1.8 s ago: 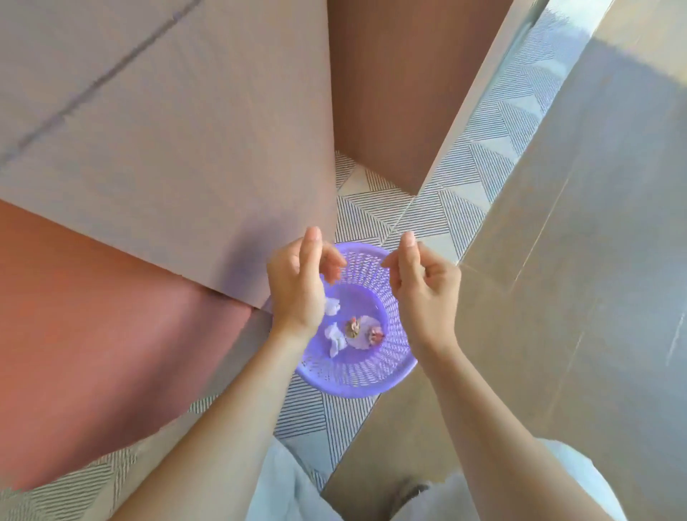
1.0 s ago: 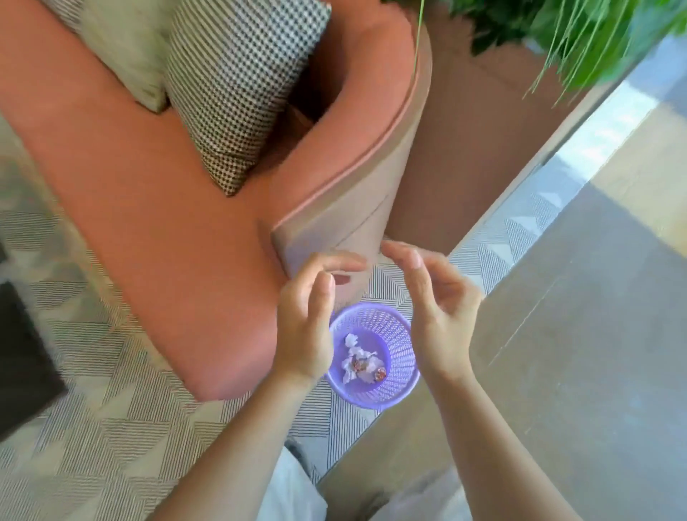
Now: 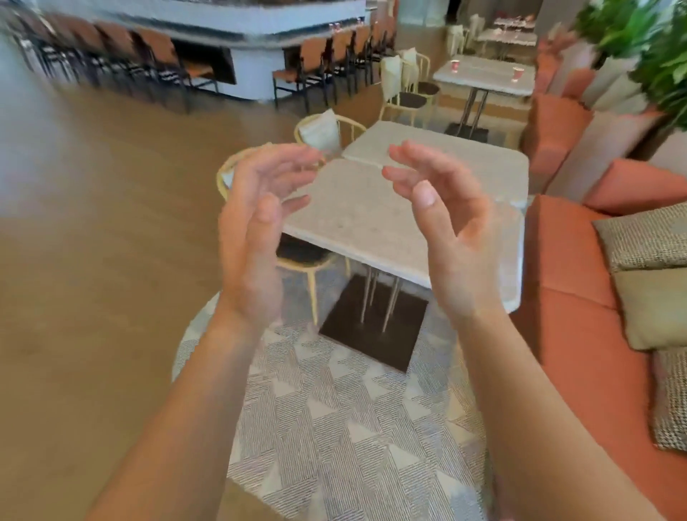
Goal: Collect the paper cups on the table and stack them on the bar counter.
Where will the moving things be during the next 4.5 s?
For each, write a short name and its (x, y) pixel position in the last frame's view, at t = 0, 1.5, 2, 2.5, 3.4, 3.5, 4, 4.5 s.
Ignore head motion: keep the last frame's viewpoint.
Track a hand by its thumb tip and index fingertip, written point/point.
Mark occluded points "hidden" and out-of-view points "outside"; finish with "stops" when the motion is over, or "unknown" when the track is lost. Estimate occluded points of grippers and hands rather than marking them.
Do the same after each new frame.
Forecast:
left hand: (277, 167)/(301, 145) outside outside outside outside outside outside outside
right hand: (409, 175)/(404, 153) outside outside outside outside outside outside outside

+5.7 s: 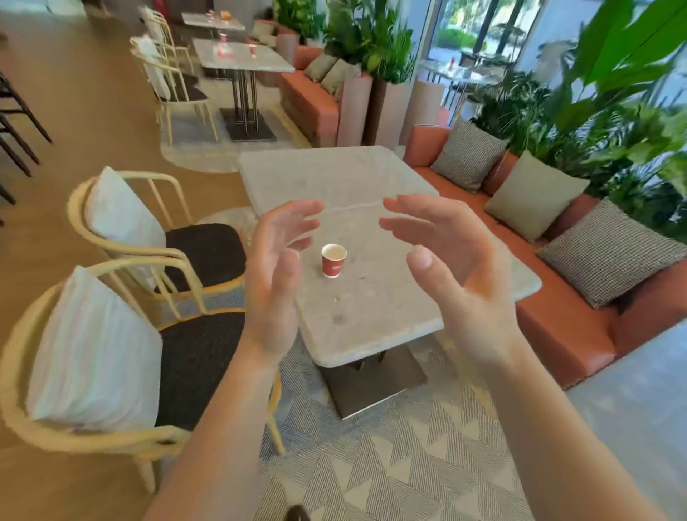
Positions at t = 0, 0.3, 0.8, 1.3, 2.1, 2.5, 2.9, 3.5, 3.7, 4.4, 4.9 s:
red paper cup: (334, 260) (334, 260) (334, 260) (341, 244) (450, 198) (487, 186) (453, 205) (426, 217) (423, 201) (473, 350) outside
red paper cup: (459, 222) (459, 222) (459, 222) (459, 222) (459, 222) (459, 222) (459, 222) (451, 207) (451, 185) (493, 220) (69, 348)
left hand: (298, 234)/(310, 203) (322, 167)/(325, 168) (354, 233)/(316, 227) (358, 237)/(339, 230) (470, 194)/(453, 184) (504, 183)/(490, 172) (468, 201)/(457, 191) (444, 206)/(427, 206) (441, 190)/(426, 186) (510, 295)/(500, 302) outside
right hand: (416, 225)/(407, 196) (384, 149)/(377, 147) (361, 186)/(354, 184) (369, 183)/(362, 188) (509, 153)/(493, 149) (543, 149)/(530, 143) (488, 198)/(481, 189) (449, 214)/(449, 198) (449, 193)/(446, 177) (516, 262)/(494, 202) (46, 423)/outside

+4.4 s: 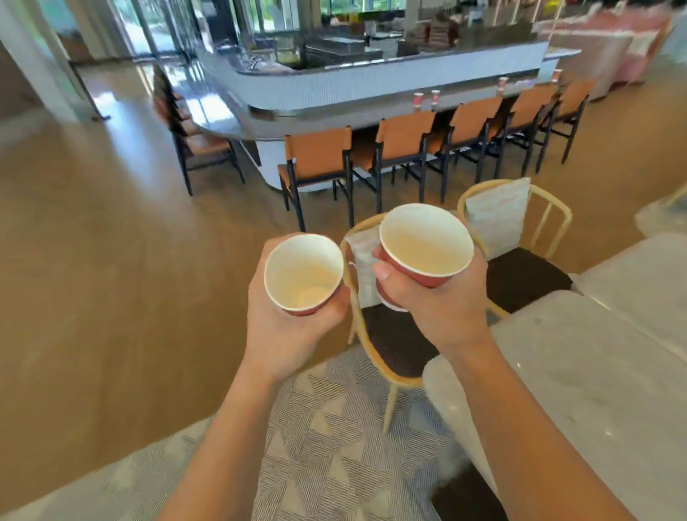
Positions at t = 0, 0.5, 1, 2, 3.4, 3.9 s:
red paper cup: (304, 275) (226, 169) (223, 123) (326, 57) (504, 32) (533, 34)
red paper cup: (423, 252) (287, 150) (267, 113) (350, 55) (528, 32) (555, 29)
left hand: (348, 288)/(310, 241) (249, 173)/(232, 155) (238, 124)/(226, 114) (334, 64)/(329, 50) (509, 39)/(508, 28) (539, 38)/(537, 31)
right hand: (371, 272)/(415, 221) (264, 154)/(284, 131) (250, 113)/(267, 106) (340, 55)/(353, 49) (519, 32)/(529, 30) (546, 30)/(555, 25)

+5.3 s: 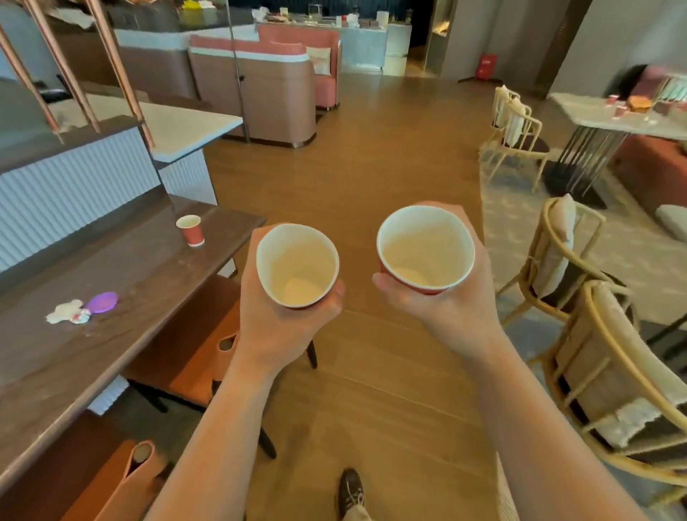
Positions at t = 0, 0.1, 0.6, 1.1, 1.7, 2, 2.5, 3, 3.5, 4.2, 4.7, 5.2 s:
red paper cup: (297, 266) (322, 208) (374, 118) (358, 71) (313, 49) (297, 52) (275, 32) (242, 34) (208, 26) (169, 13) (133, 14) (116, 13)
red paper cup: (425, 250) (425, 191) (427, 118) (394, 64) (338, 41) (318, 45) (293, 29) (256, 27) (224, 19) (182, 12) (145, 10) (128, 10)
left hand: (343, 284)/(304, 237) (359, 220)/(325, 181) (393, 127)/(376, 101) (373, 76)/(356, 60) (323, 51)/(310, 40) (307, 55)/(295, 45) (283, 35)/(272, 27) (250, 36)/(239, 30) (216, 27)/(205, 24) (176, 16)/(167, 10) (139, 15)/(129, 11) (123, 15)/(113, 10)
right hand: (373, 277)/(413, 213) (383, 215)/(414, 159) (405, 132)/(422, 102) (384, 72)/(390, 55) (330, 46)/(332, 36) (311, 49)/(313, 41) (289, 32)/(289, 24) (253, 30)/(252, 23) (220, 21)/(220, 15) (179, 13)/(178, 8) (142, 13)/(141, 6) (125, 11)/(124, 7)

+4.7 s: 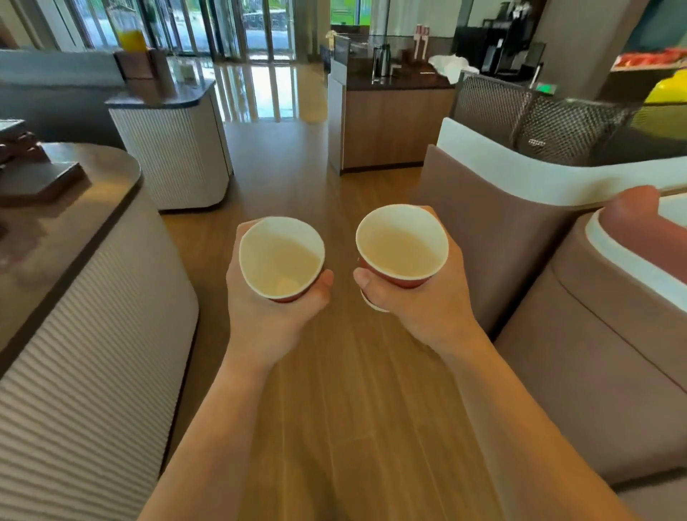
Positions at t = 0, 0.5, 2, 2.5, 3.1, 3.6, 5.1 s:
red paper cup: (281, 260) (343, 155) (364, 70) (394, 60) (446, 57) (504, 65) (542, 145)
red paper cup: (400, 250) (404, 143) (389, 66) (415, 56) (457, 55) (511, 66) (515, 140)
left hand: (328, 272)/(283, 228) (368, 160)/(347, 136) (374, 69)/(366, 61) (403, 60)/(396, 54) (449, 59)/(449, 52) (503, 70)/(509, 60) (532, 146)/(549, 142)
right hand: (350, 272)/(392, 215) (382, 149)/(399, 127) (378, 69)/(387, 59) (407, 56)/(416, 50) (450, 56)/(459, 52) (506, 65)/(518, 63) (518, 142)/(518, 140)

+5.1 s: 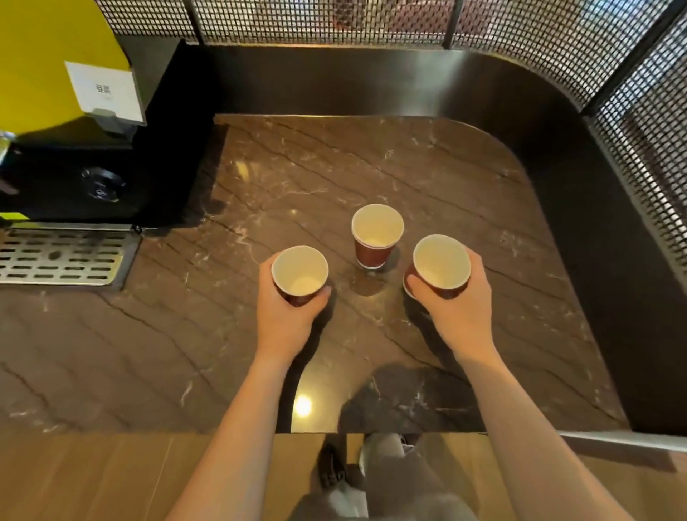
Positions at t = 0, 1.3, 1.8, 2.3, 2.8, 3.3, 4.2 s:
red paper cup: (299, 275) (304, 284) (304, 284) (297, 286) (337, 259) (478, 249) (469, 247)
red paper cup: (439, 267) (410, 256) (280, 247) (292, 267) (336, 246) (476, 232) (473, 234)
left hand: (328, 292)/(291, 255) (416, 302)/(372, 234) (260, 281)/(253, 216) (281, 270)/(272, 229) (307, 270)/(303, 220) (480, 213)/(445, 202) (377, 213)/(345, 194)
right hand: (407, 281)/(448, 245) (451, 271)/(446, 240) (334, 246)/(320, 218) (315, 256)/(316, 228) (373, 250)/(366, 215) (505, 224)/(492, 207) (412, 214)/(412, 187)

